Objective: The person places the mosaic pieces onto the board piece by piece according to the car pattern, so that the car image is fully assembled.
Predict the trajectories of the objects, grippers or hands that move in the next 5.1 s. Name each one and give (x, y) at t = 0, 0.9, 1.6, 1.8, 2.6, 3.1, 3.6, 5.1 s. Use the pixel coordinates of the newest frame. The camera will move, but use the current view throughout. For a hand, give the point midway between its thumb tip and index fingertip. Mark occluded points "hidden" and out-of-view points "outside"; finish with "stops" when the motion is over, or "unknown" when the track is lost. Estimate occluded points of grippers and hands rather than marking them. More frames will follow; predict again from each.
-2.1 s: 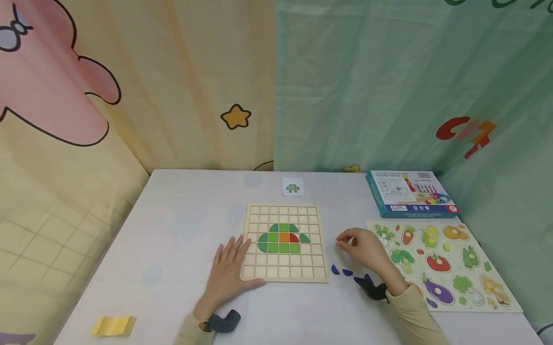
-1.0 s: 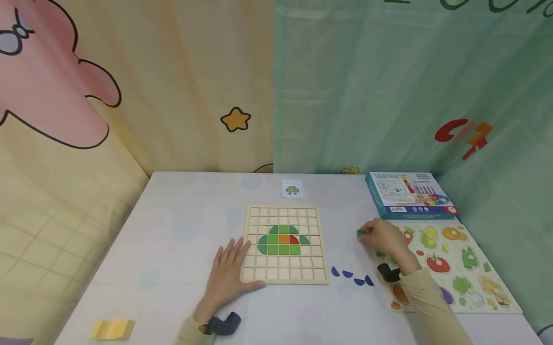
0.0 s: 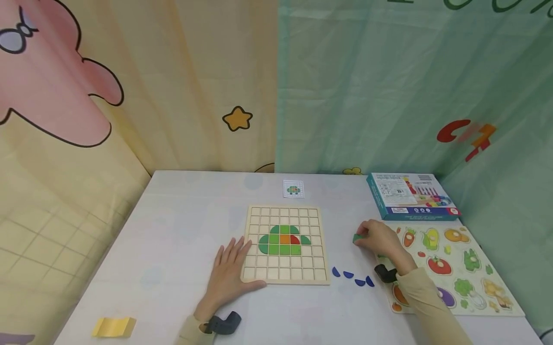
green quarter-circle mosaic piece: (357, 238) (326, 247) (307, 248) stops
right hand: (356, 241) (328, 250) (307, 248) (307, 248) (308, 251) (318, 249) (351, 261) (336, 269)

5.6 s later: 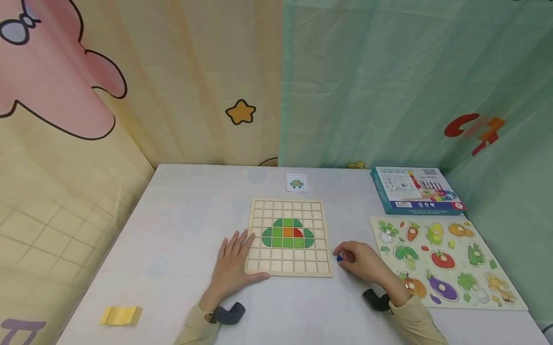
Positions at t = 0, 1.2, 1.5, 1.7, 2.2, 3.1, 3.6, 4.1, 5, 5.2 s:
blue semicircle mosaic piece: (340, 258) (287, 250) (278, 250) stops
right hand: (336, 262) (286, 255) (277, 253) (274, 254) (274, 254) (296, 248) (354, 254) (351, 274) (348, 271) (347, 271)

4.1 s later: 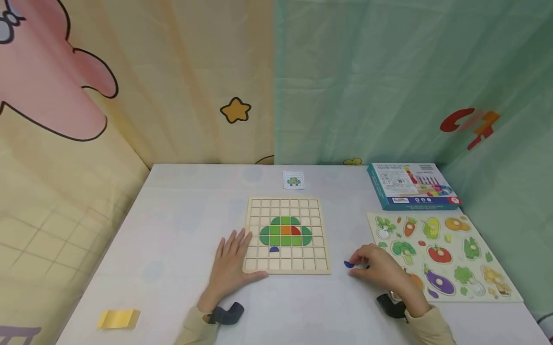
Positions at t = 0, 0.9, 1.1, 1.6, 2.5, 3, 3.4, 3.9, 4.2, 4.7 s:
blue semicircle mosaic piece: (348, 265) (347, 263) (347, 263) (340, 259) (280, 253) (273, 253) stops
right hand: (349, 271) (347, 268) (346, 268) (338, 264) (280, 258) (273, 256) (273, 256) (273, 256) (281, 252) (352, 247)

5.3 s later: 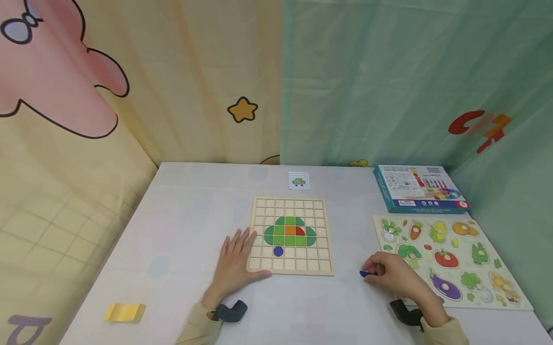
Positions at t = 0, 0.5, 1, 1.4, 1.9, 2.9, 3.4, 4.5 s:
blue semicircle mosaic piece: (364, 274) (357, 270) (355, 269) (352, 272) (340, 259) (311, 248) (306, 246) (300, 249)
right hand: (363, 277) (356, 274) (356, 273) (351, 274) (336, 264) (306, 254) (300, 252) (299, 253)

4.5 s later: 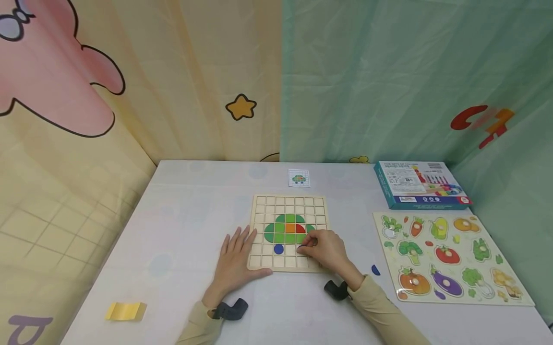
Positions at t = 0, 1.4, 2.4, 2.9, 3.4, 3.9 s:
blue semicircle mosaic piece: (375, 270) (375, 270) (366, 264) (346, 257) (310, 254) (302, 252)
right hand: (300, 251) (357, 253) (366, 270) (344, 261) (310, 259) (302, 255)

